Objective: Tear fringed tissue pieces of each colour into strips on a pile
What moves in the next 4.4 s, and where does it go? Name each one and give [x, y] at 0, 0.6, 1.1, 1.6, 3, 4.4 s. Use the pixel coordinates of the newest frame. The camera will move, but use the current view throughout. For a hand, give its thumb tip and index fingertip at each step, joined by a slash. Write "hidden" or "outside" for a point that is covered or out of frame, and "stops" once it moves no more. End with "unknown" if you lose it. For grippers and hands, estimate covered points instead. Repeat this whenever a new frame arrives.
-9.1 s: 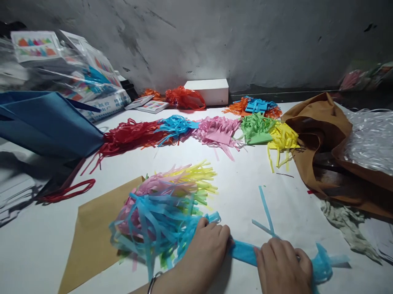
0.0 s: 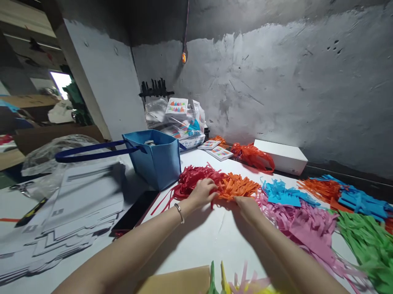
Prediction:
orange fringed tissue piece: [236, 188] [239, 199] [244, 201] [244, 201] [242, 200] [247, 200]
left hand: [218, 195]/[218, 188] [222, 194]/[221, 189] [236, 216]/[231, 216] [242, 214]/[240, 211] [240, 219]/[238, 218] [253, 223]/[251, 223]
right hand: [231, 207]/[232, 202] [248, 207]/[248, 205] [248, 207]/[247, 204] [237, 212]/[237, 208] [245, 223]/[243, 222] [259, 225]/[251, 218]

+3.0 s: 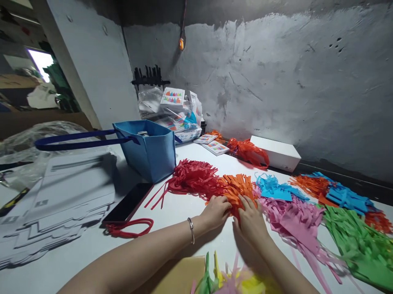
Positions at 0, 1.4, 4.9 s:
left hand: [233, 212]/[231, 211] [246, 216]/[244, 216] unknown
right hand: [237, 216]/[236, 215] [251, 218]/[244, 212] unknown

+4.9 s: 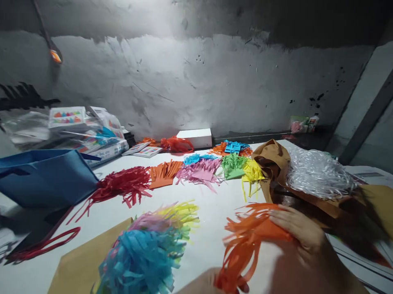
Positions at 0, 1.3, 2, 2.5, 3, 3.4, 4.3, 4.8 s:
orange fringed tissue piece: [253, 234] [229, 265] [227, 270] [227, 271] [234, 274] [224, 272] [225, 273] [227, 275]
left hand: [241, 291]/[243, 290] outside [202, 260]/[211, 265] [221, 269]/[222, 265] [221, 275]/[221, 281] [214, 272]/[219, 282] [219, 270]/[217, 266] [215, 281]/[210, 281]
right hand: [291, 231]/[274, 222] outside/[234, 288] [241, 251]/[240, 253] [235, 267]/[228, 270] unknown

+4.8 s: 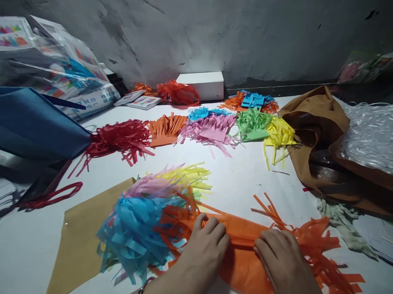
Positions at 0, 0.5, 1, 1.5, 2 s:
left hand: [228, 246]/[224, 246] [225, 231]/[223, 236] [234, 243]/[232, 249] [233, 244]/[232, 247] [230, 239]/[232, 244]
right hand: [264, 248]/[255, 247] [254, 245]/[243, 246] [255, 247]/[249, 256] [266, 251]/[260, 255] [266, 249]/[264, 255]

